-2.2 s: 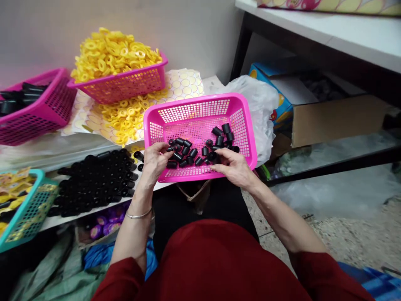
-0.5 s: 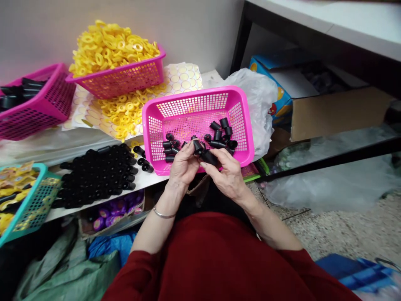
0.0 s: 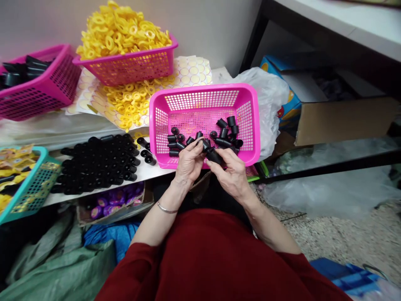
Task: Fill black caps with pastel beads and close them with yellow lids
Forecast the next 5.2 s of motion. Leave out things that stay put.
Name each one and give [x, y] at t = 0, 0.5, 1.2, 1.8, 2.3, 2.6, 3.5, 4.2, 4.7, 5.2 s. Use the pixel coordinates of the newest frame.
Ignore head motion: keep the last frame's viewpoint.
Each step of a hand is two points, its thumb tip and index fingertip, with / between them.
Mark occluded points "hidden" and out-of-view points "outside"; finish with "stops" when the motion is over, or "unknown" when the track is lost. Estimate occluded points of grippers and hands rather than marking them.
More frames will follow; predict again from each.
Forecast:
black plastic cap: [214, 156] [211, 157] [156, 179] [147, 165] stops
black plastic cap: hidden hidden hidden hidden hidden hidden [201, 141] [210, 153] [213, 156] [217, 157]
left hand: [204, 141]/[203, 139] [211, 154]/[208, 145] [166, 176]/[151, 167] [152, 166]/[140, 162] [213, 137]/[211, 137] [225, 134]/[221, 133] [208, 147]/[200, 136] [218, 159]/[212, 149] [215, 162]/[210, 148] [219, 160]/[215, 152]
right hand: [211, 160]/[209, 153] [207, 161]/[208, 151] [194, 177]/[190, 172] [241, 149]/[245, 148] [243, 150]/[244, 150] [247, 151]/[251, 146] [230, 151]/[226, 147] [229, 160]/[229, 145] [223, 165]/[218, 150] [243, 145]/[239, 146]

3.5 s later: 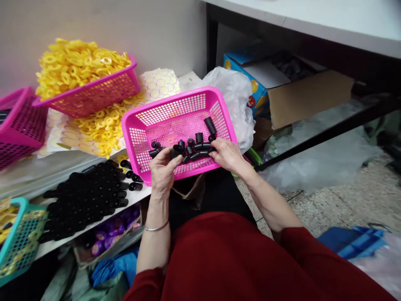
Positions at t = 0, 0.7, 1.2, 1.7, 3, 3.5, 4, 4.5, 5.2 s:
black plastic cap: [175, 154] [185, 164] [190, 165] [193, 166] [172, 165] [179, 164] [178, 166] [159, 193] [134, 193]
short black plastic cap: hidden hidden hidden hidden [187, 140] [188, 150] [184, 160] hidden hidden
left hand: [183, 158]/[175, 149] [194, 168]/[187, 159] [194, 171]/[188, 157] [196, 168]/[193, 161] [173, 166]/[172, 160] [180, 165]/[180, 160] [181, 165]/[180, 159] [171, 192]/[162, 185] [142, 190]/[135, 191]
right hand: [210, 153]/[207, 150] [205, 165]/[203, 151] [201, 171]/[194, 158] [215, 148]/[214, 148] [185, 141]/[181, 135] [189, 152]/[192, 148] [186, 165]/[181, 155] [176, 191]/[166, 176] [177, 149]/[180, 147]

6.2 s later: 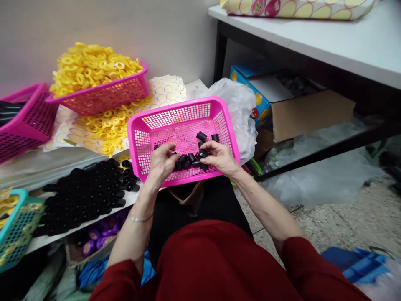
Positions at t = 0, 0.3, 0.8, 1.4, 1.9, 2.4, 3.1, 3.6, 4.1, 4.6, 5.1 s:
short black plastic cap: [202, 155] [211, 157] [219, 155] [216, 161] [211, 169] [208, 172] [203, 176] [203, 179] [204, 177] [204, 179] [204, 184]
black plastic cap: [201, 136] [201, 136] [208, 134] [204, 152] [192, 170] [190, 176] [187, 178] [187, 181] [188, 181] [186, 184] [190, 188]
left hand: [179, 153]/[177, 148] [202, 141]/[197, 134] [209, 139]/[202, 133] [204, 156]/[202, 144] [201, 178]/[196, 163] [200, 183]/[198, 168] [198, 187]/[196, 171] [195, 188]/[195, 173] [196, 189]/[194, 172] [196, 192]/[195, 176] [190, 195]/[191, 177]
right hand: [201, 160]/[202, 149] [208, 161]/[211, 152] [216, 159]/[215, 150] [213, 166]/[211, 155] [209, 174]/[206, 163] [206, 178]/[200, 168] [202, 183]/[194, 173] [201, 184]/[197, 177] [207, 176]/[204, 169] [203, 183]/[197, 176] [203, 188]/[199, 177]

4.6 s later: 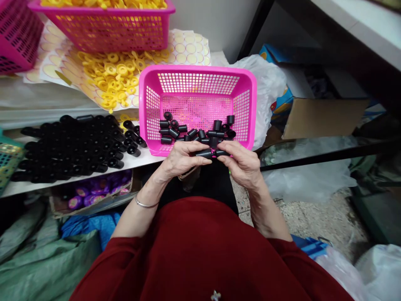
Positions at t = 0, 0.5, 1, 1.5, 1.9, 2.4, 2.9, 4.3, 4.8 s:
short black plastic cap: [222, 153] [226, 156] [239, 158] [243, 164] [247, 163] hidden hidden hidden hidden
black plastic cap: [204, 154] [208, 158] [219, 161] [228, 162] [225, 160] [176, 160] [144, 160] hidden hidden
left hand: [212, 163]/[212, 148] [207, 165]/[208, 149] [223, 171]/[224, 153] [234, 173]/[233, 156] [229, 171]/[227, 154] [223, 174]/[228, 160] [151, 158]/[142, 155] [174, 135]/[178, 133] [207, 148]/[203, 134]
right hand: [220, 157]/[215, 148] [224, 160]/[222, 148] [250, 157]/[239, 153] [246, 166]/[243, 156] [244, 169]/[242, 156] [211, 198]/[218, 155] [205, 141]/[201, 140] [223, 130]/[223, 123] [218, 138]/[221, 126]

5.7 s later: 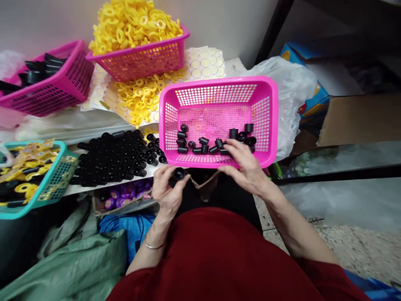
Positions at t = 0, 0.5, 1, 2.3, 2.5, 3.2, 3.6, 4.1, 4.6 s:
black plastic cap: [177, 176] [159, 165] [160, 162] hidden hidden hidden hidden hidden hidden
black plastic cap: hidden hidden hidden [229, 145] [226, 150] [219, 162] [227, 156] hidden hidden
black plastic cap: hidden hidden hidden hidden [196, 146] [203, 150] [197, 149] [195, 149] [217, 170]
left hand: [186, 174]/[177, 167] [164, 165]/[155, 161] [168, 168]/[158, 162] [187, 153]/[187, 151] [200, 151]/[196, 140] [200, 147]/[202, 145] [205, 155]/[195, 143] [202, 154]/[194, 143] [223, 178]/[219, 162]
right hand: [220, 170]/[219, 146] [229, 149]/[233, 140] [251, 137]/[246, 132] [224, 153]/[226, 137] [221, 160]/[223, 143] [214, 168]/[212, 153] [222, 162]/[222, 148] [229, 131]/[229, 129] [234, 156]/[237, 147]

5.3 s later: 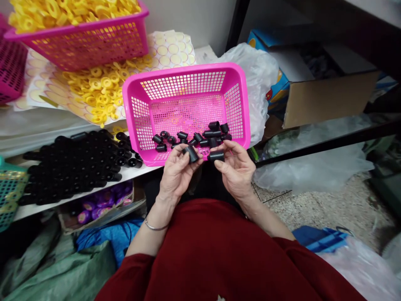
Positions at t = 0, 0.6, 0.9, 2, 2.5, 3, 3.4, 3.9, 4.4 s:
black plastic cap: [191, 154] [191, 157] [187, 164] hidden hidden hidden hidden hidden hidden
black plastic cap: [216, 156] [205, 168] [191, 169] [127, 181] [123, 171] [123, 171] hidden hidden hidden
black plastic cap: hidden hidden hidden hidden hidden [203, 120] [224, 119] [241, 123] [238, 136]
left hand: [191, 154]/[190, 148] [188, 153]/[187, 150] [191, 162]/[192, 160] [137, 178]/[126, 177] [133, 174]/[122, 174] [164, 155]/[163, 151] [197, 138]/[199, 139] [210, 130]/[208, 132] [225, 129]/[221, 129]
right hand: [216, 161]/[224, 144] [200, 173]/[207, 160] [193, 174]/[193, 161] [178, 153]/[178, 149] [208, 128]/[207, 131] [205, 124]/[202, 121] [226, 125]/[220, 120] [238, 129]/[238, 119] [234, 141]/[236, 127]

